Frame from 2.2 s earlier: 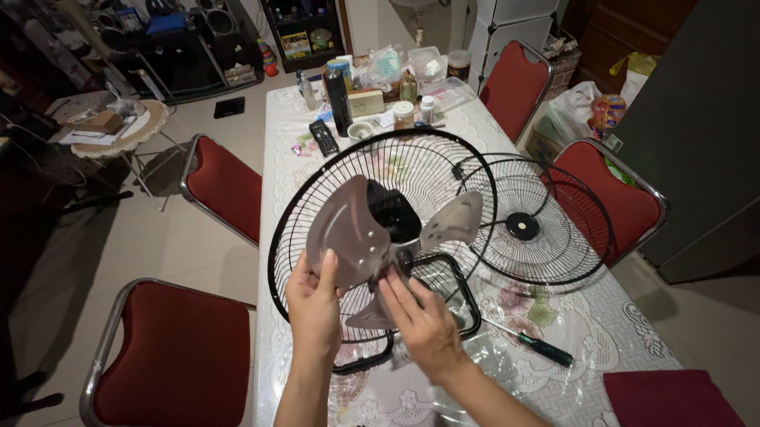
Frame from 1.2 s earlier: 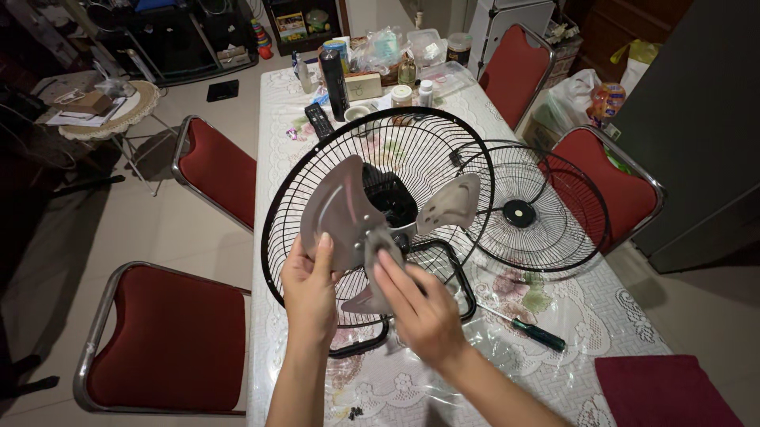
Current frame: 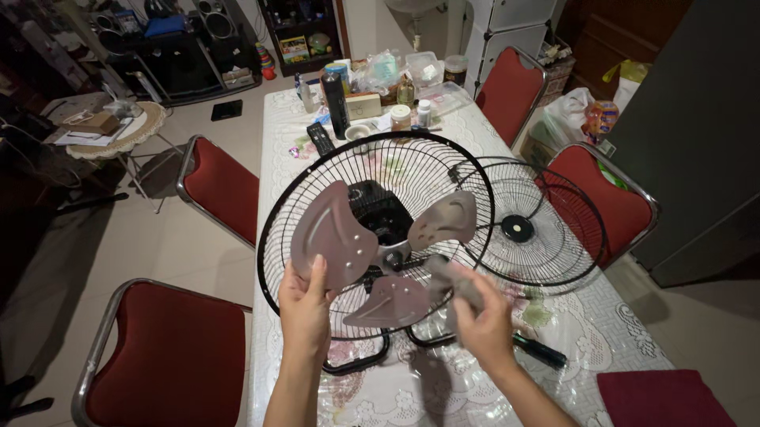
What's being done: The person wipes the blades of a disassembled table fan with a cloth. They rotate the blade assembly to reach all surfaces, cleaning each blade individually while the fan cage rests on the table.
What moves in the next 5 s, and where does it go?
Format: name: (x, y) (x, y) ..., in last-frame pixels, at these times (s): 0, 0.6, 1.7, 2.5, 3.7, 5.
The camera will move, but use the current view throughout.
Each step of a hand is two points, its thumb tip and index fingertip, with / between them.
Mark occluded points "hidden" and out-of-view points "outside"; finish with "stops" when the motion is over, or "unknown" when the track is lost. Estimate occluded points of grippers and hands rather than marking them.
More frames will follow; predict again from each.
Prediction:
grey cleaning cloth: (454, 285) (440, 291) (427, 285) (424, 276) (363, 282) (344, 295)
left hand: (317, 256)/(317, 241) (316, 259)/(316, 246) (319, 252)/(320, 239) (319, 247)/(321, 233) (296, 247)/(332, 227) (283, 258)/(312, 237)
right hand: (455, 299)/(440, 263) (445, 303)/(433, 262) (438, 301)/(421, 267) (417, 292)/(429, 257) (383, 323)/(349, 279) (376, 331)/(346, 305)

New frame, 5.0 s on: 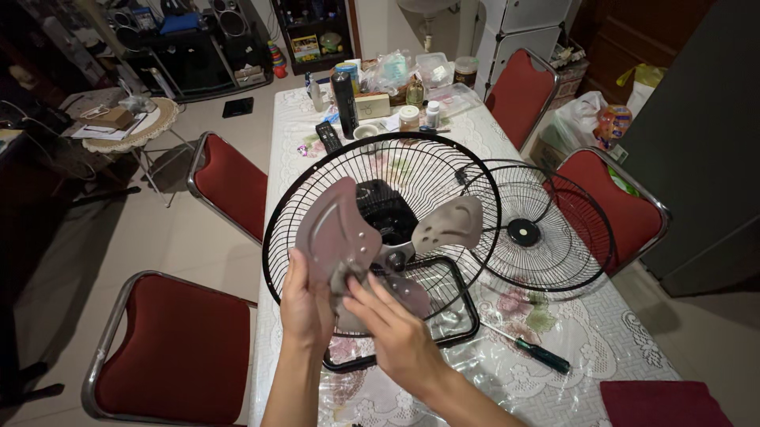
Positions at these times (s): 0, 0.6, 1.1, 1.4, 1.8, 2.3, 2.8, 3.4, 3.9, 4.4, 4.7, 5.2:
grey cleaning cloth: (349, 288) (381, 231) (408, 184) (379, 154) (411, 159) (383, 172) (347, 202) (352, 195) (321, 235) (305, 232) (352, 180) (313, 224)
three-blade fan propeller: (395, 260) (391, 257) (385, 243) (385, 243) (385, 243) (385, 243) (386, 242) (392, 244) (401, 247) stops
left hand: (290, 249)/(320, 230) (326, 266)/(332, 252) (309, 152)/(303, 134) (325, 156)/(329, 155) (321, 153)/(327, 164) (314, 151)/(323, 161) (321, 158)/(329, 177) (323, 159)/(338, 177) (318, 159)/(330, 164) (284, 193)/(306, 174) stops
right hand: (380, 325)/(351, 298) (406, 262)/(372, 227) (420, 173)/(435, 167) (368, 162)/(387, 145) (406, 147)/(429, 144) (387, 159)/(404, 157) (358, 206)/(365, 189) (366, 200)/(373, 176) (329, 251)/(322, 222) (318, 256)/(304, 225) (362, 187)/(380, 176) (330, 230)/(334, 207)

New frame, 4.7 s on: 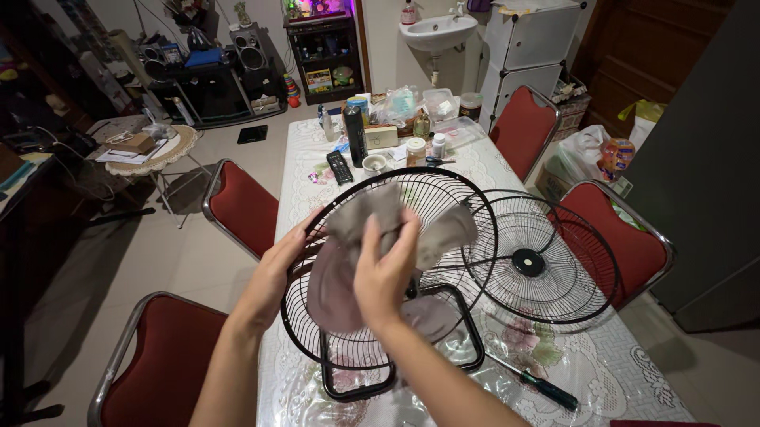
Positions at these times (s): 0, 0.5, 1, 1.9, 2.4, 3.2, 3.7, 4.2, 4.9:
grey cleaning cloth: (363, 216) (324, 257) (309, 308) (308, 271) (310, 265) (327, 339) (338, 327) (337, 298) (333, 265)
left hand: (298, 230)/(319, 212) (297, 229)/(319, 210) (295, 233)/(316, 214) (285, 259)/(305, 240) (283, 258)/(306, 241) (283, 261)/(310, 246) (280, 310)/(316, 288) (281, 311)/(321, 292) (275, 315)/(315, 293)
right hand: (372, 223)/(389, 213) (340, 263)/(345, 241) (326, 317)/(317, 290) (315, 303)/(314, 271) (312, 302)/(317, 270) (350, 349)/(335, 336) (348, 343)/(348, 321) (344, 320)/(352, 293) (331, 308)/(331, 274)

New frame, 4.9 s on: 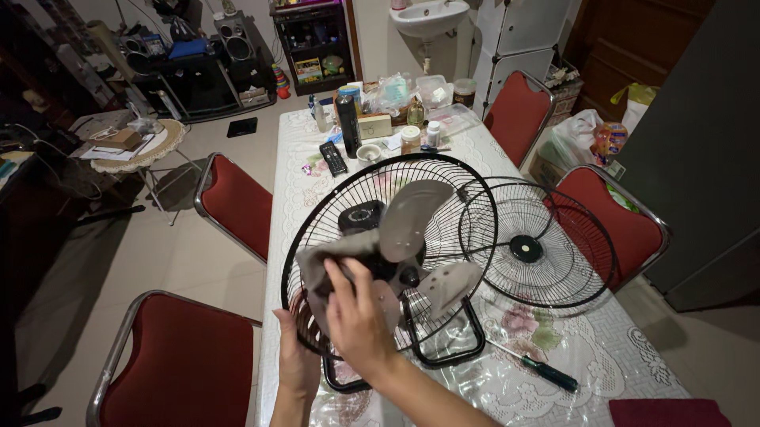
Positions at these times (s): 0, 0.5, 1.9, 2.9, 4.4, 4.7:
grey cleaning cloth: (332, 259) (351, 339) (437, 287) (412, 319) (443, 276) (384, 340)
left hand: (275, 311)/(314, 287) (277, 311)/(316, 289) (303, 354)/(341, 331) (313, 360)/(350, 334) (314, 356)/(357, 333) (311, 357)/(361, 334)
right hand: (331, 303)/(330, 268) (357, 351)/(361, 327) (438, 327)/(435, 304) (409, 353)/(395, 334) (435, 324)/(431, 311) (392, 360)/(378, 346)

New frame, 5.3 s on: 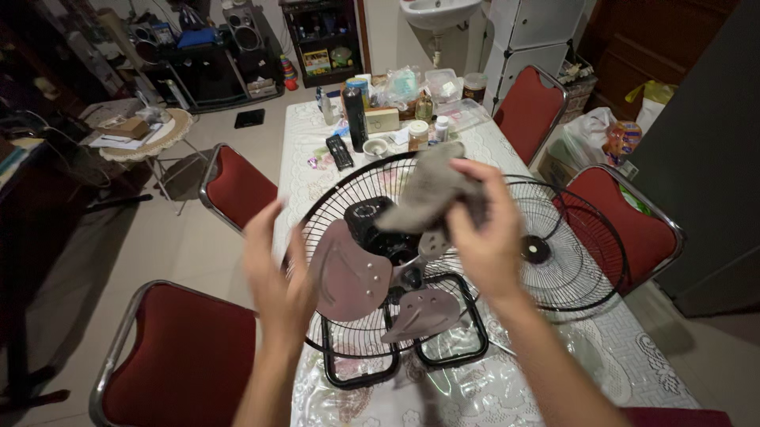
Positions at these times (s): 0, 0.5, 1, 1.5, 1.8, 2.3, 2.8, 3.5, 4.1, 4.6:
grey cleaning cloth: (430, 190) (365, 212) (360, 200) (403, 187) (384, 191) (359, 199) (370, 197) (451, 257) (454, 237) (449, 216)
left hand: (295, 235)/(280, 212) (334, 178)/(338, 186) (332, 182)/(337, 188) (333, 182)/(340, 191) (331, 184)/(336, 195) (332, 181)/(339, 187) (334, 181)/(342, 184) (348, 178)/(348, 194) (435, 160)/(425, 150) (476, 156)/(458, 164)
right hand: (456, 209)/(455, 172) (353, 241)/(342, 227) (366, 210)/(357, 185) (410, 196)/(412, 174) (399, 201)/(395, 181) (357, 215)/(349, 201) (385, 201)/(379, 184) (463, 250)/(467, 235) (462, 236)/(464, 220) (457, 211)/(454, 187)

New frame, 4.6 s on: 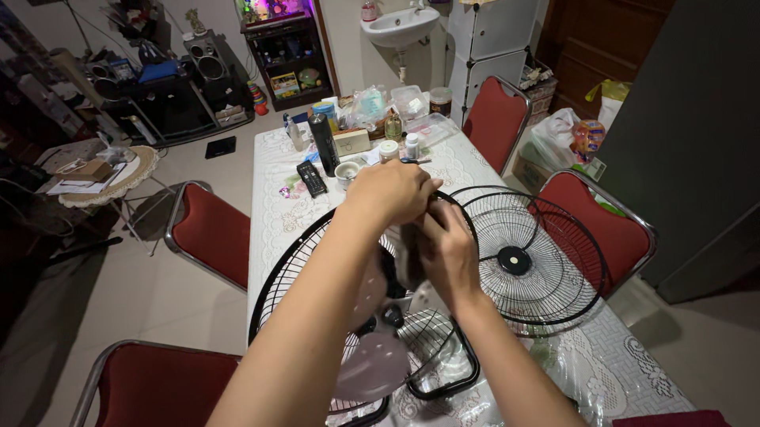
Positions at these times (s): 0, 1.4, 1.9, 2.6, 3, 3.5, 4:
grey cleaning cloth: (416, 247) (428, 288) (437, 272) (440, 284) (439, 285) (439, 290) (438, 300)
black fan body with rear cage: (365, 283) (369, 284) (351, 279) (356, 279) (350, 276) (346, 278) (343, 278)
left hand: (437, 181)/(420, 189) (460, 195)/(446, 179) (439, 344)/(451, 340) (441, 344)/(449, 334) (437, 349)/(446, 335) (422, 350)/(439, 332) (419, 350)/(440, 334)
right hand: (424, 240)/(417, 216) (442, 291)/(438, 279) (453, 293)/(443, 270) (460, 307)/(443, 283) (454, 290)/(454, 271) (458, 301)/(447, 282) (459, 309)/(446, 293)

